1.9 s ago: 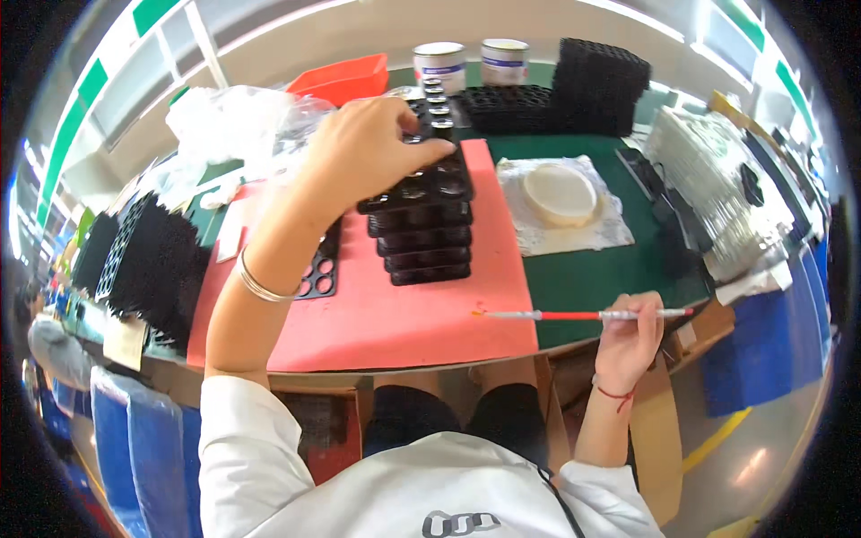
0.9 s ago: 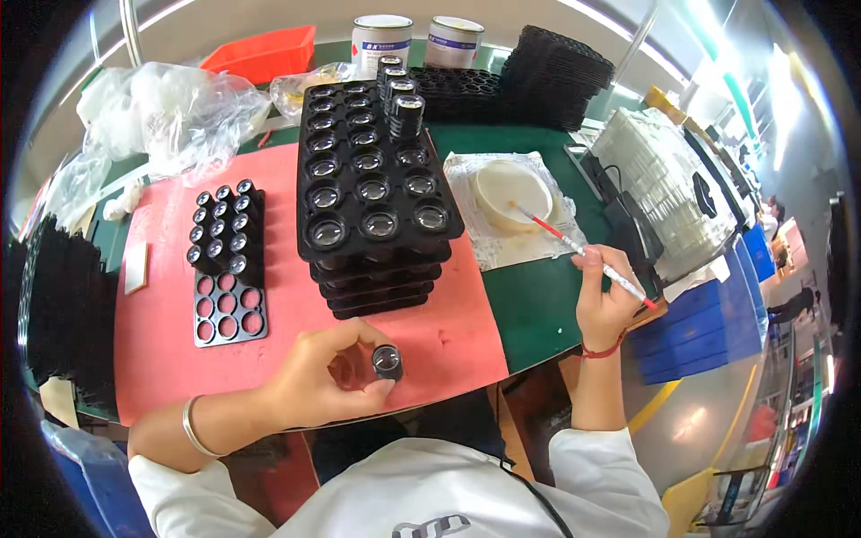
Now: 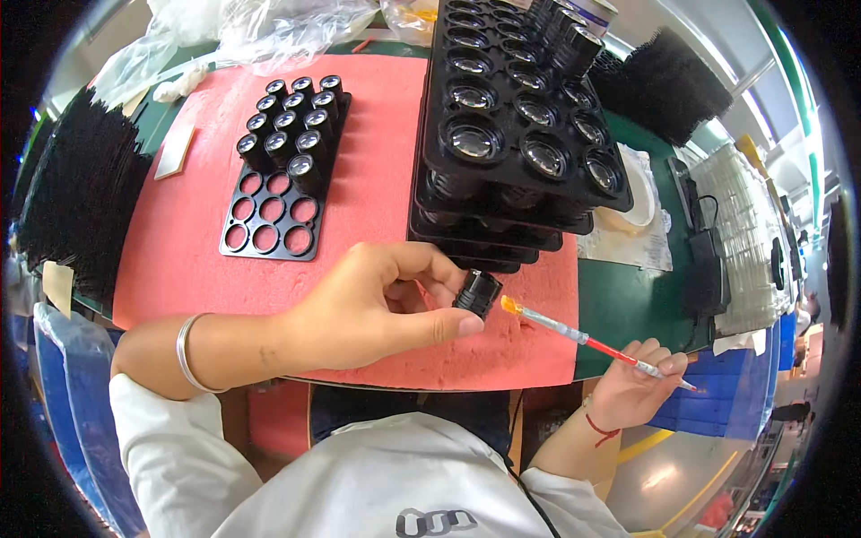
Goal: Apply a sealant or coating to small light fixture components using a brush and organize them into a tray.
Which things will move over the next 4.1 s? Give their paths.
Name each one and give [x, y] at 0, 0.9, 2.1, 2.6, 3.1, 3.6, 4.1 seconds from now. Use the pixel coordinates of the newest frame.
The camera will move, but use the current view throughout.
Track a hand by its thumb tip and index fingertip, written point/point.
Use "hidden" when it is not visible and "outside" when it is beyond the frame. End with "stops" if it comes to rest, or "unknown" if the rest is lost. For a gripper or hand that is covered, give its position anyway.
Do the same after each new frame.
red and silver paintbrush: [601, 347] [606, 338] [602, 334] [605, 342] [688, 285] [688, 287] [600, 350]
black cylindrical lens component: [476, 295] [460, 348] hidden hidden [271, 169] stops
black cylindrical lens component: [577, 52] [577, 52] [577, 52] [603, 39] [460, 359] [464, 328] [479, 295]
left hand: [467, 327]/[453, 304] [428, 372]/[452, 325] [374, 104]/[366, 62] [594, 59]/[575, 5] [437, 365]/[473, 344] [454, 348]/[465, 312] [473, 326]/[454, 304]
right hand: [683, 381]/[661, 371] [685, 376]/[661, 372] [677, 373]/[654, 365] [677, 368]/[656, 364] [708, 300]/[697, 291] [720, 309]/[706, 300] [685, 379]/[664, 374]

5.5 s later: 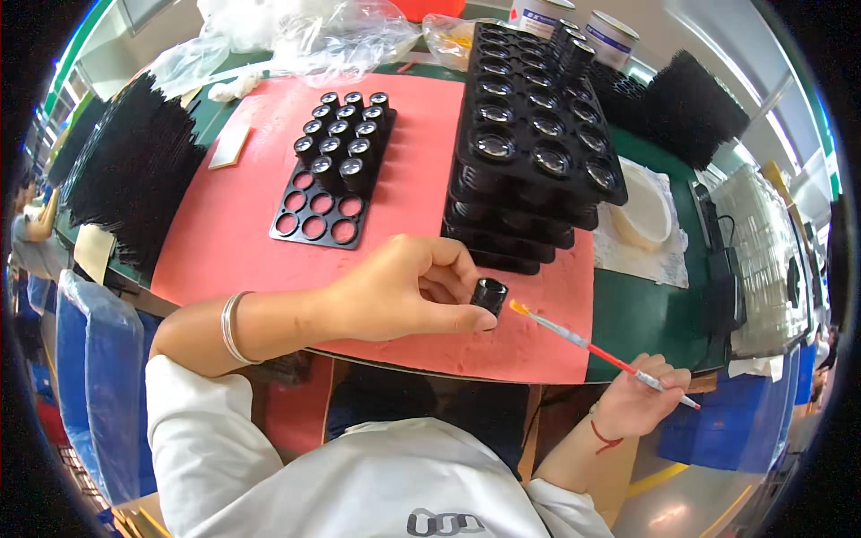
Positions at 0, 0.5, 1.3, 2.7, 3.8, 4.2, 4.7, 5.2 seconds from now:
red and silver paintbrush: [607, 356] [597, 356] [619, 353] [607, 361] [705, 300] [693, 289] [697, 300] [689, 285]
black cylindrical lens component: [488, 297] [487, 301] [349, 181] [353, 172] stops
black cylindrical lens component: [577, 59] [577, 59] [577, 59] [577, 59] [488, 333] [491, 328] [500, 316] [497, 313]
left hand: [478, 326]/[472, 299] [483, 321]/[466, 302] [348, 219]/[338, 183] [417, 65]/[403, 32] [467, 342]/[501, 319] [474, 339]/[497, 307] [485, 340]/[488, 303] [487, 337]/[487, 302]
right hand: [684, 393]/[663, 385] [676, 393]/[655, 384] [689, 395]/[665, 389] [671, 396]/[651, 385] [727, 317]/[715, 309] [721, 297]/[705, 295] [732, 347]/[719, 335] [709, 303]/[699, 298]

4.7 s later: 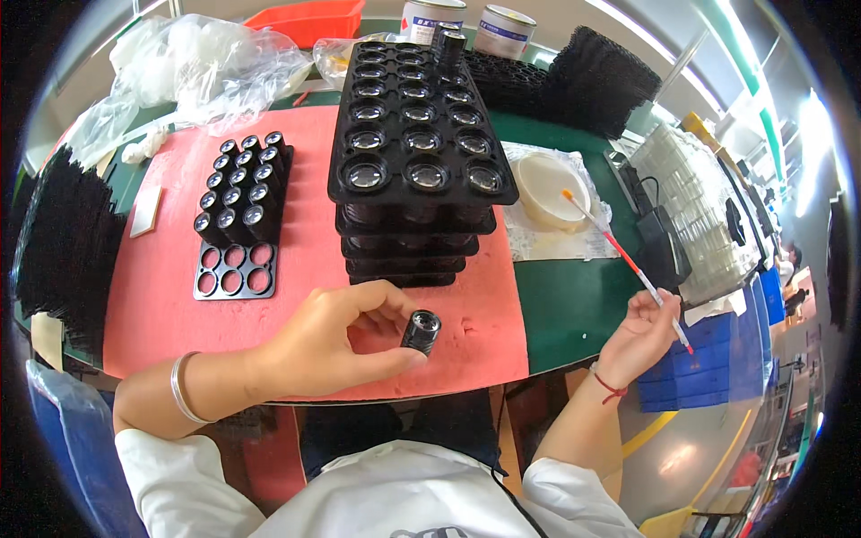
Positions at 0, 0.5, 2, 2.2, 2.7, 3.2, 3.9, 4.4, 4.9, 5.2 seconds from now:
red and silver paintbrush: [630, 265] [616, 254] [549, 341] [551, 340] [575, 333] [574, 328] [568, 332] [562, 335] [569, 341] [588, 338]
black cylindrical lens component: [421, 332] [417, 330] [420, 317] [420, 316] [419, 337] [254, 243] stops
black cylindrical lens component: [451, 48] [451, 48] [451, 48] [451, 48] [451, 48] [451, 48] [451, 48] [444, 39] [503, 88] [433, 349]
left hand: [413, 359]/[408, 322] [413, 356]/[407, 321] [416, 347]/[412, 315] [413, 344]/[417, 310] [403, 363]/[412, 323] [255, 266]/[239, 239] [255, 270]/[231, 258] [461, 61]/[401, 40] [484, 144]/[487, 71] [433, 385]/[432, 349]
right hand: [678, 300]/[661, 292] [642, 266]/[630, 263] [639, 359]/[616, 353] [637, 360]/[614, 354] [651, 348]/[630, 350] [647, 348]/[630, 350] [648, 350]/[625, 352] [637, 349]/[614, 349] [645, 348]/[626, 352] [652, 347]/[634, 348]

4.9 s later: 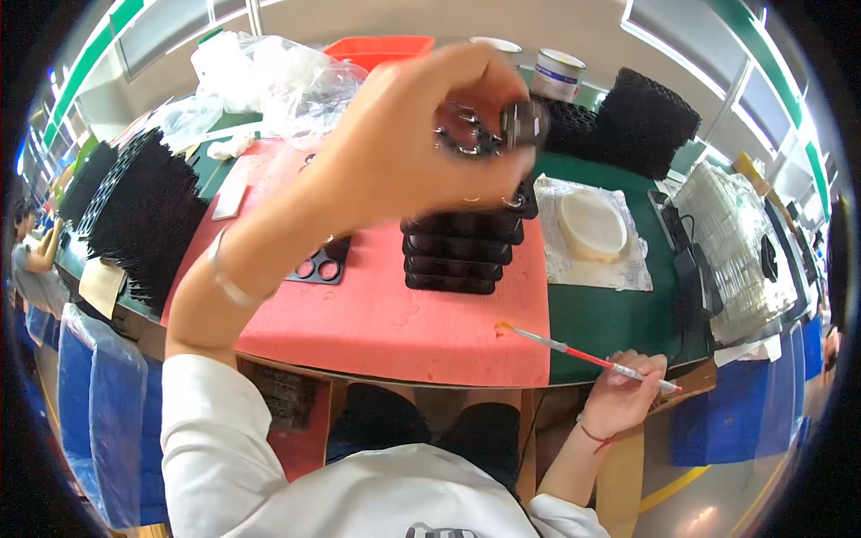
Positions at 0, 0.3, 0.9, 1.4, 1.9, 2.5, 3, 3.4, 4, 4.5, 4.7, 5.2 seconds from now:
red and silver paintbrush: [591, 358] [609, 356] [576, 359] [580, 359] [598, 360] [591, 359] [573, 367] [576, 370] [668, 295] [668, 291] [662, 307] [563, 355]
black cylindrical lens component: [523, 125] [462, 337] [468, 320] [468, 320] [406, 329] [300, 239] stops
black cylindrical lens component: [490, 81] [490, 81] [490, 81] [490, 81] [490, 81] [490, 81] [490, 81] [498, 54] [434, 335] [435, 324] [437, 315] [439, 307]
left hand: [507, 168]/[510, 112] [456, 365]/[461, 337] [457, 343]/[447, 327] [455, 334]/[463, 320] [389, 335]/[395, 300] [301, 253]/[287, 234] [472, 89]/[450, 52] [504, 71]/[495, 47] [421, 345]/[448, 324] [428, 344]/[431, 311] [432, 334]/[422, 313] [437, 326]/[423, 314]
right hand: [662, 369]/[644, 373] [668, 368]/[652, 369] [646, 379]/[633, 374] [646, 376]/[634, 373] [662, 373]/[648, 376] [656, 372]/[644, 376] [643, 379]/[629, 373] [647, 372]/[631, 369] [678, 294]/[671, 292] [698, 306]/[680, 301] [706, 353]/[692, 344] [643, 376]/[624, 373]

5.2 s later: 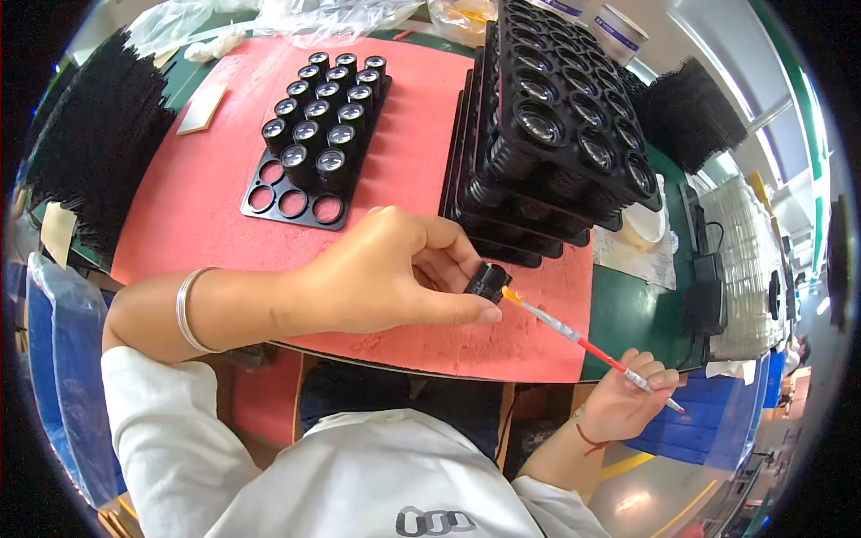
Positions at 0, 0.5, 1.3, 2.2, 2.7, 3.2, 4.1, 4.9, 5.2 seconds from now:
red and silver paintbrush: [596, 352] [597, 351] [590, 351] [608, 352] [607, 353] [603, 347] [648, 362] [663, 349] [663, 343]
black cylindrical lens component: [486, 284] [486, 283] [485, 284] [309, 163] [268, 158] stops
black molded plastic tray: [579, 97] [579, 97] [579, 97] [579, 97] [579, 97] [579, 97] [552, 19] [620, 83] [612, 72]
left hand: [491, 316]/[462, 289] [482, 309]/[489, 277] [489, 314]/[469, 287] [304, 201]/[290, 145] [269, 176]/[261, 152] [263, 177]/[249, 150] [628, 80]/outside [610, 89]/[626, 72] [667, 78]/[665, 66]
right hand: [673, 396]/[653, 386] [666, 399]/[644, 389] [660, 398]/[643, 388] [676, 389]/[654, 386] [673, 387]/[653, 384] [672, 385]/[650, 382] [686, 401]/[673, 392] [677, 414]/[664, 398] [680, 407]/[666, 394]

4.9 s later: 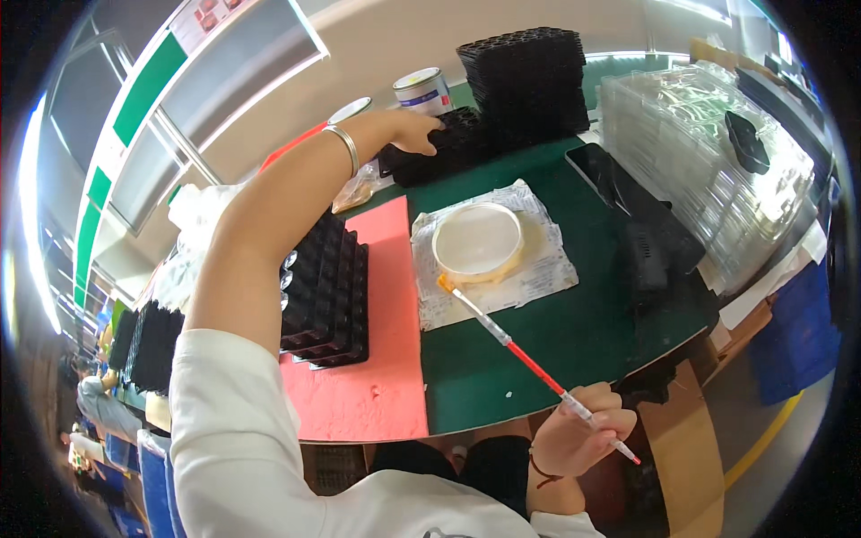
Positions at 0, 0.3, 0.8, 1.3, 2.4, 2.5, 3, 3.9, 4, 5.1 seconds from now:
red and silver paintbrush: [538, 370] [544, 362] [553, 344] [579, 317] [564, 318] [525, 380] [453, 403] [481, 384] [499, 374] [477, 385]
black cylindrical lens component: [246, 327] [246, 327] [246, 327] [314, 415] [335, 392] [328, 382] [323, 382] [329, 390] [328, 402] [261, 365]
left hand: [429, 155]/[442, 121] [407, 123]/[413, 107] [257, 331]/[224, 322] [312, 408]/[300, 398] [325, 408]/[337, 393] [321, 397]/[329, 390] [318, 399]/[325, 388] [319, 402]/[332, 392] [320, 421]/[329, 402] [267, 374]/[253, 367]
right hand: [609, 436]/[592, 419] [618, 424]/[601, 411] [615, 413]/[601, 400] [613, 356]/[602, 344] [640, 346]/[611, 347] [596, 396]/[565, 404] [509, 420]/[497, 420] [547, 403]/[530, 408] [568, 386]/[547, 396] [544, 409]/[527, 413]

